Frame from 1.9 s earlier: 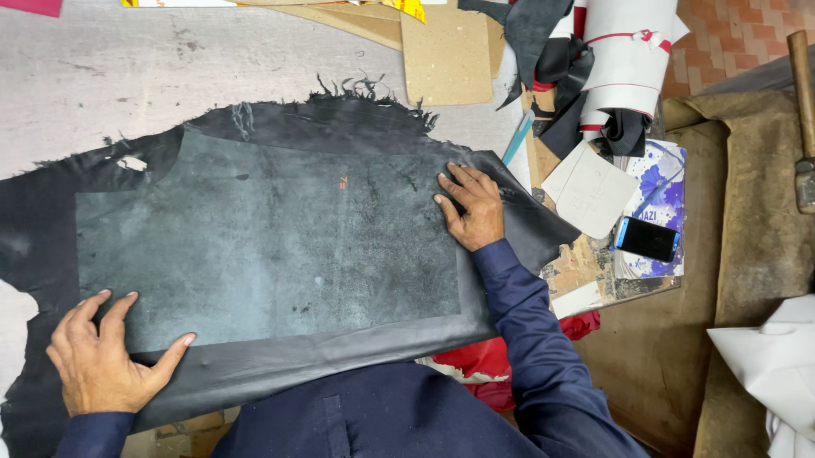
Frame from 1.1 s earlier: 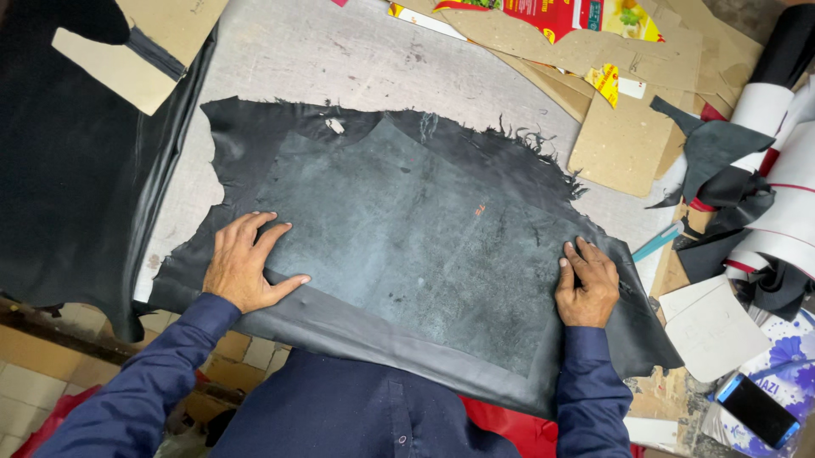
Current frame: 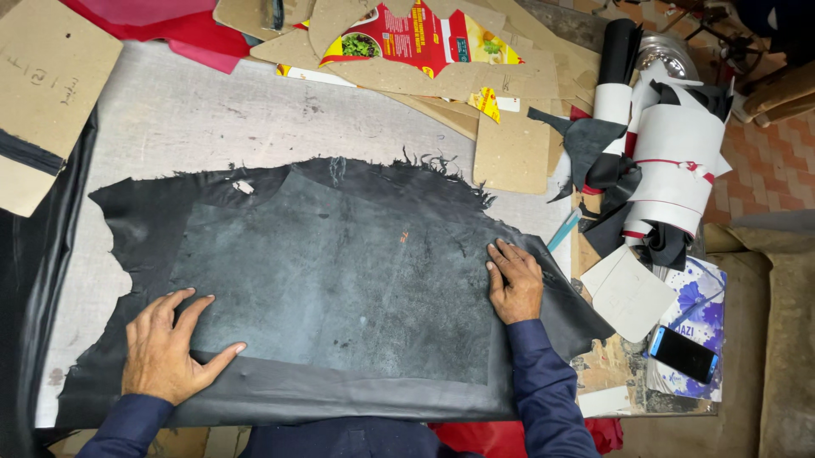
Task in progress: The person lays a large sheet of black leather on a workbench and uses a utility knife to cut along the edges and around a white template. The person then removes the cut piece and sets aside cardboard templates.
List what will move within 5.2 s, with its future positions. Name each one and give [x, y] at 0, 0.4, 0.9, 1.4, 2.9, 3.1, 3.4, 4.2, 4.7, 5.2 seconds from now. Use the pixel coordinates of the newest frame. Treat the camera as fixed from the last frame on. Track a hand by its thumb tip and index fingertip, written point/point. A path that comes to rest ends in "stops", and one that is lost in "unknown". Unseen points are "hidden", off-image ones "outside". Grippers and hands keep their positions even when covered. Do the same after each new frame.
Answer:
blue utility knife: [564, 230] [564, 230] [564, 230] [570, 212] [527, 234] [508, 280] [505, 278] [505, 244] [180, 308] [169, 330]
left hand: [239, 347]/[208, 299] [237, 347]/[207, 301] [238, 347]/[208, 300] [241, 347]/[211, 300] [246, 347]/[215, 300] [247, 343]/[214, 296] [248, 339]/[215, 292] [265, 345]/[247, 314] [272, 341]/[252, 317] [270, 345]/[250, 322]
right hand: [489, 263]/[491, 245] [492, 262]/[492, 246] [508, 255]/[507, 244] [565, 223]/[582, 204] [515, 242]/[520, 226] [499, 267]/[503, 251] [497, 266]/[502, 247] [499, 251]/[499, 236] [220, 292]/[172, 305] [206, 317]/[175, 325]

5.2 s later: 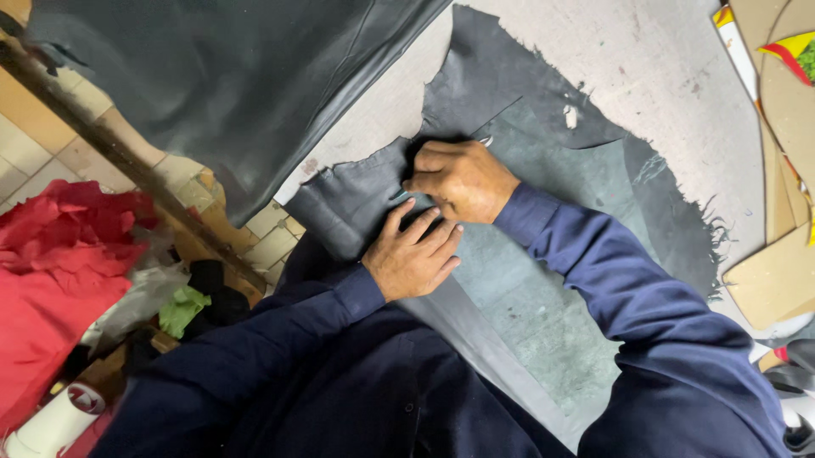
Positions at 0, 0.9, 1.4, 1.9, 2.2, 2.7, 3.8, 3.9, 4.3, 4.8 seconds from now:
blue utility knife: [410, 193] [630, 31] [532, 111] [546, 151] [562, 165] [610, 170] [601, 122] [584, 108] [695, 131] [621, 185]
small black leather scrap with a hole: hidden hidden hidden hidden hidden [556, 106] [556, 106] [542, 108] [647, 44] [647, 44]
left hand: [457, 261]/[456, 229] [455, 258]/[458, 228] [507, 154]/[527, 122] [499, 159]/[518, 111] [506, 154]/[520, 103] [501, 156]/[515, 103] [501, 154]/[510, 110] [501, 151]/[507, 110] [516, 142]/[523, 107] [564, 194]/[595, 157]
right hand: [435, 200]/[409, 187] [617, 61]/[593, 40] [538, 126]/[541, 106] [537, 136]/[537, 118] [553, 155]/[551, 147] [588, 168]/[577, 154] [578, 137]/[605, 101] [565, 127]/[576, 114] [688, 142]/[699, 125] [616, 169]/[624, 153]

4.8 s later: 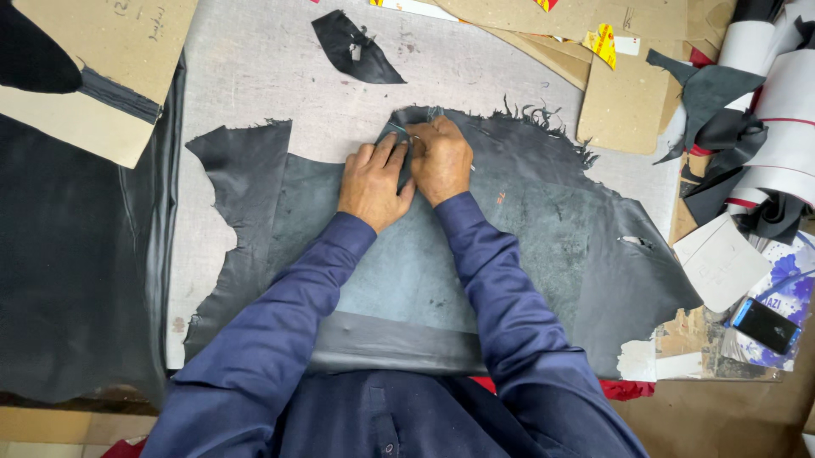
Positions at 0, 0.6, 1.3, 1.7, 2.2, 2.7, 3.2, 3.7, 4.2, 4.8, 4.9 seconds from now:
blue utility knife: [433, 148] [493, 174] [504, 175] [496, 171] [503, 175] [546, 190] [576, 204] [604, 217] [592, 223] [575, 308] [572, 317]
long frayed black leather scrap: hidden hidden [536, 140] [534, 137] [541, 133] [551, 144] [558, 151] [572, 174] stops
left hand: [409, 183]/[402, 143] [412, 179]/[394, 134] [453, 137]/[437, 94] [450, 128]/[438, 124] [459, 123]/[448, 116] [455, 120]/[445, 115] [457, 116]/[445, 108] [564, 272]/[589, 204] [553, 281]/[585, 203] stops
right hand: [418, 140]/[411, 126] [476, 168]/[465, 158] [501, 176]/[500, 164] [496, 174]/[493, 162] [485, 172]/[479, 159] [530, 188]/[520, 177] [649, 209]/[645, 206] [596, 225]/[610, 208] [591, 222]/[598, 204] [571, 307]/[579, 288] [568, 317]/[576, 299]

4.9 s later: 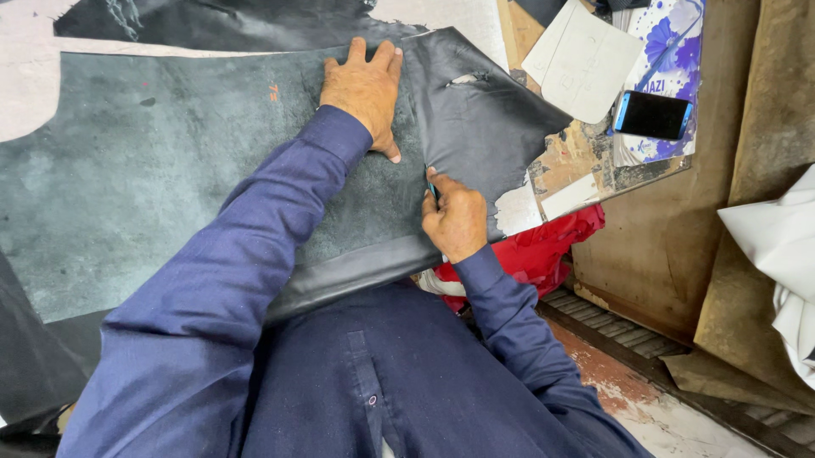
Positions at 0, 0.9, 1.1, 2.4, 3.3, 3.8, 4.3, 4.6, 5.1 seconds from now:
grey-green leather template panel: [204, 165] [204, 165] [204, 165] [204, 165] [204, 165] [204, 165] [204, 165] [217, 174] [218, 177]
blue utility knife: [433, 192] [451, 255] [489, 228] [192, 293] [375, 251] [488, 227] [445, 204] [448, 185] [439, 188]
left hand: [393, 164]/[393, 47] [390, 144]/[402, 60] [252, 191]/[256, 146] [70, 303]/[70, 234] [171, 333]/[216, 255] [176, 333]/[209, 259] [99, 281]/[16, 265] [106, 276]/[22, 257] [94, 255]/[33, 236]
right hand: [429, 193]/[430, 171] [450, 256]/[450, 236] [479, 248]/[480, 224] [184, 311]/[144, 295] [356, 263]/[334, 249] [485, 234]/[463, 221] [415, 206]/[443, 176] [413, 195]/[442, 164] [410, 189]/[429, 166]

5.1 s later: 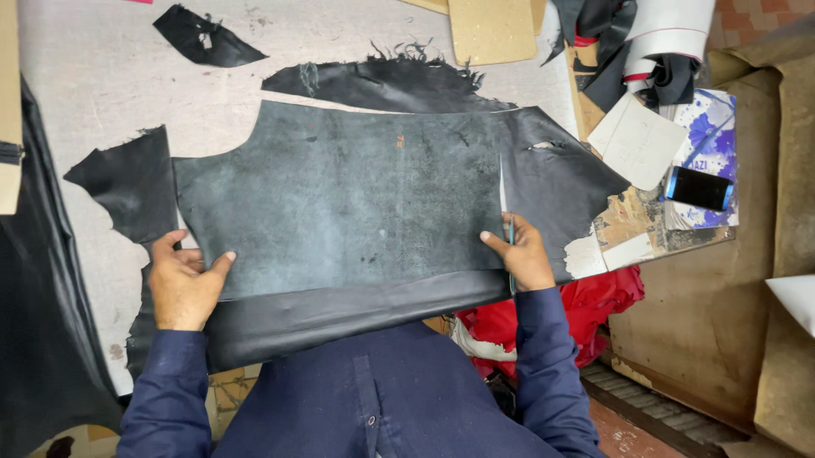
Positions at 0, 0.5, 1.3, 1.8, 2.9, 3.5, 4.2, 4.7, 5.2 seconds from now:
grey-green leather template panel: [344, 204] [356, 218] [315, 176] [365, 159] hidden hidden hidden hidden hidden
blue utility knife: [511, 234] [590, 152] [501, 155] [483, 152] [477, 148] [475, 96] [571, 80] [590, 158] [636, 173]
long frayed black leather scrap: [382, 84] [382, 84] [382, 84] [382, 84] [382, 84] [384, 70] [539, 26] outside outside
left hand: [231, 256]/[190, 236] [181, 206]/[173, 200] [233, 212]/[203, 166] [314, 182]/[274, 162] outside [325, 80]/[308, 76] [378, 196]/[371, 156] [175, 294]/[138, 300] [164, 272]/[152, 275]
right hand: [487, 232]/[502, 216] [561, 168]/[545, 129] [476, 154]/[495, 151] [480, 146]/[496, 148] [478, 142]/[492, 148] [458, 96]/[485, 85] [539, 68]/[549, 65] [564, 167]/[584, 150] [621, 160]/[623, 151]

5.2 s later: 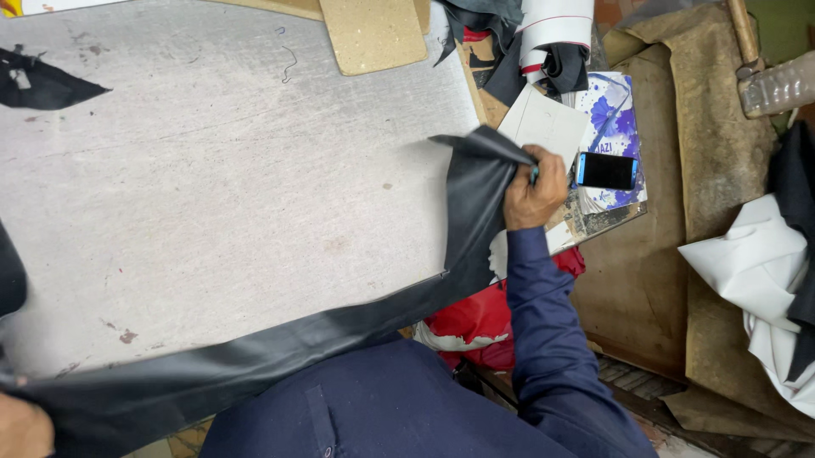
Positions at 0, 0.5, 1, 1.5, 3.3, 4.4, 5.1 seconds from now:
large black leather sheet: [255, 363] [241, 261] [235, 258] [6, 246] [32, 224] [63, 222] [130, 242]
blue utility knife: [534, 174] [536, 73] [459, 237] [383, 239] [452, 177] stops
left hand: [32, 360]/[16, 367] [24, 266]/outside [70, 284]/[14, 279] outside [10, 250]/outside [304, 260]/[271, 202] [352, 242]/[296, 176]
right hand: [523, 159]/[523, 150] [512, 73]/[528, 68] [428, 234]/[447, 220] [361, 239]/[363, 233] [325, 288]/[341, 242] [281, 230]/[276, 158] [301, 177]/[292, 154]

